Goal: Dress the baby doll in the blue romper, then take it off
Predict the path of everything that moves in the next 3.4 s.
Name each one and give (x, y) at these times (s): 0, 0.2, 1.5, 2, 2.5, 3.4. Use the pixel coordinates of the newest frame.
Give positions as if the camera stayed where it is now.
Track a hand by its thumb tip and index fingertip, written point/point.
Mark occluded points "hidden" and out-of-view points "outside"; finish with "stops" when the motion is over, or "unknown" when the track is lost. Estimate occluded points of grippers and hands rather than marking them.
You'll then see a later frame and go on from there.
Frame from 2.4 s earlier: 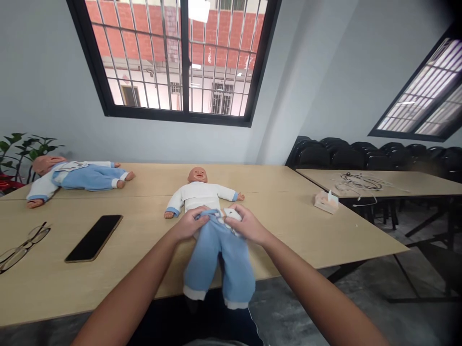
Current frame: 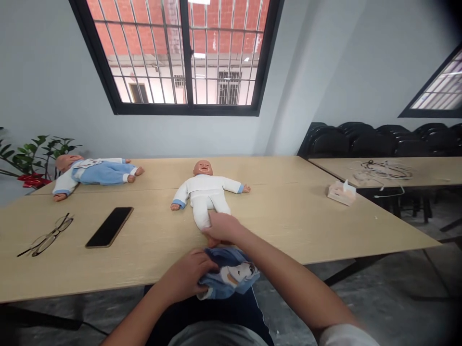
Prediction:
blue romper: (227, 272) (227, 272) (201, 260) (203, 257) (201, 255) (204, 218)
left hand: (206, 284)/(219, 271) (198, 267)/(208, 259) (183, 238)/(182, 228) (187, 242)/(186, 226) (182, 236)/(175, 224) (185, 237)/(173, 218)

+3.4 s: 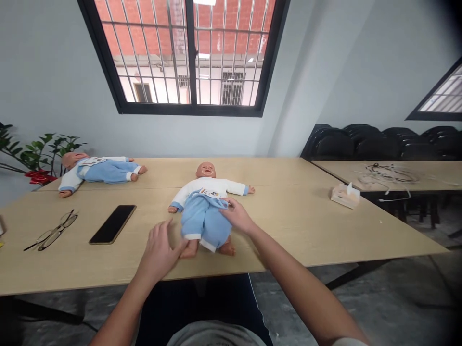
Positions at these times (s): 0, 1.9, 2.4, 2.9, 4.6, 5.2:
baby doll in white top: (207, 199) (207, 199) (208, 195) (208, 193) (212, 189) (215, 188)
blue romper: (206, 217) (218, 220) (216, 218) (224, 224) (225, 209) (224, 208)
left hand: (186, 236)/(175, 217) (217, 230)/(222, 203) (216, 210)/(217, 199) (216, 234)/(222, 228) (216, 208)/(219, 199) (219, 204)/(215, 203)
right hand: (219, 208)/(219, 201) (227, 206)/(223, 204) (225, 219)/(222, 216) (234, 189)/(228, 194) (225, 193)/(221, 192) (224, 194)/(221, 192)

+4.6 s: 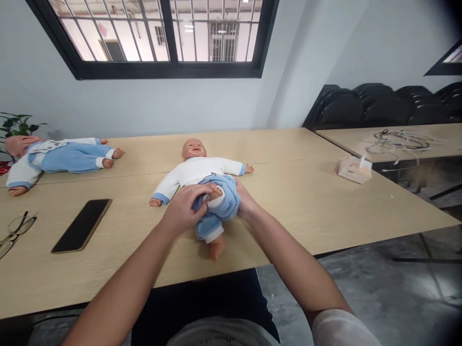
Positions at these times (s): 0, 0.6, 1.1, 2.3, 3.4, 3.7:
blue romper: (218, 202) (217, 200) (214, 201) (218, 193) stops
left hand: (207, 201)/(210, 189) (210, 197)/(204, 194) (209, 197)/(207, 193) (244, 236)/(250, 210) (199, 203)/(203, 193) (196, 197)/(194, 196)
right hand: (217, 181)/(213, 178) (216, 182)/(213, 179) (225, 174)/(212, 181) (239, 195)/(236, 181) (247, 218)/(248, 207) (261, 215)/(260, 210)

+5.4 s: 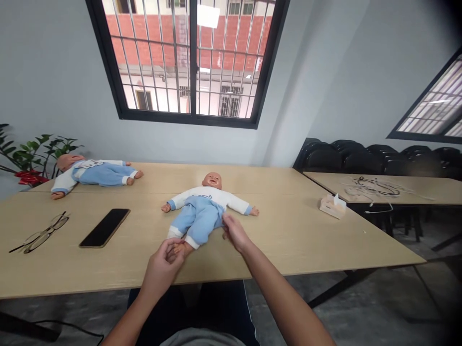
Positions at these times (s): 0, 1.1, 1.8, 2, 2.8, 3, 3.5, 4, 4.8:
blue romper: (200, 216) (204, 217) (210, 223) (209, 223) (209, 224) (209, 223) (208, 221) (208, 219) (208, 223)
left hand: (184, 249)/(182, 240) (231, 278)/(228, 263) (194, 204)/(193, 204) (193, 200)/(192, 200) (195, 200)/(191, 198) (196, 199)/(190, 200) (194, 199)/(190, 198) (189, 197)/(188, 197) (187, 199)/(187, 197)
right hand: (218, 216)/(218, 218) (215, 224)/(217, 208) (203, 205)/(203, 198) (206, 205)/(206, 201) (206, 198)/(201, 191) (204, 196)/(201, 193) (200, 198)/(198, 194) (201, 194)/(197, 193) (195, 192)/(189, 190)

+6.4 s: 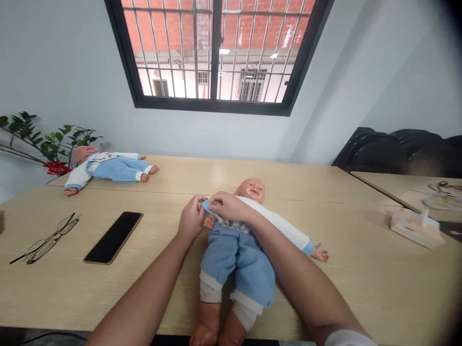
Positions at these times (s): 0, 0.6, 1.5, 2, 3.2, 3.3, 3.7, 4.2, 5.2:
baby doll in white top: (240, 234) (239, 234) (239, 232) (240, 238) (248, 238) (248, 238) (248, 238) (244, 236) (253, 242)
blue romper: (238, 254) (235, 255) (233, 256) hidden (262, 266) (265, 267) (266, 271) (266, 270) (275, 276)
left hand: (204, 205)/(206, 200) (216, 212)/(208, 207) (197, 215)/(205, 208) (196, 210)/(203, 211) (225, 210)/(220, 206) (253, 215)/(252, 207) (264, 222)/(270, 219) (265, 217)/(270, 216) (269, 214)/(271, 217)
right hand: (209, 205)/(209, 208) (212, 201)/(221, 209) (233, 192)/(238, 193) unknown

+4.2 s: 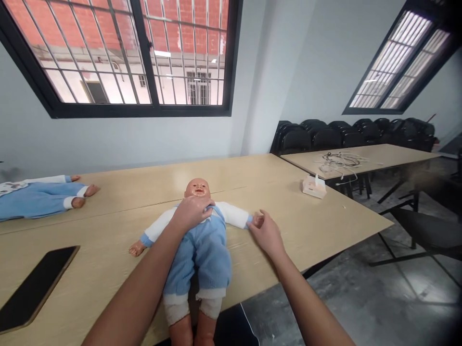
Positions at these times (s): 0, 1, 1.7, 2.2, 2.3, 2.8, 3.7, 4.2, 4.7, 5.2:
baby doll in white top: (198, 231) (198, 232) (200, 234) (201, 234) (204, 235) (205, 232) (208, 235) (205, 238) (203, 240) (200, 240)
blue romper: (199, 252) (200, 253) (204, 256) (204, 257) (205, 260) (206, 259) (209, 257) (209, 257) (209, 257) (197, 258)
left hand: (210, 208)/(214, 206) (210, 205)/(213, 207) (219, 215)/(222, 210) (218, 210)/(219, 206) (226, 219)/(229, 215) (206, 190)/(208, 189) (246, 239)/(251, 239) (170, 277)/(170, 277) (173, 302)/(174, 300) (167, 303)/(167, 300)
right hand: (249, 222)/(259, 210) (220, 204)/(217, 208) (225, 204)/(225, 210) (227, 203)/(228, 208) (226, 200)/(228, 205) unknown

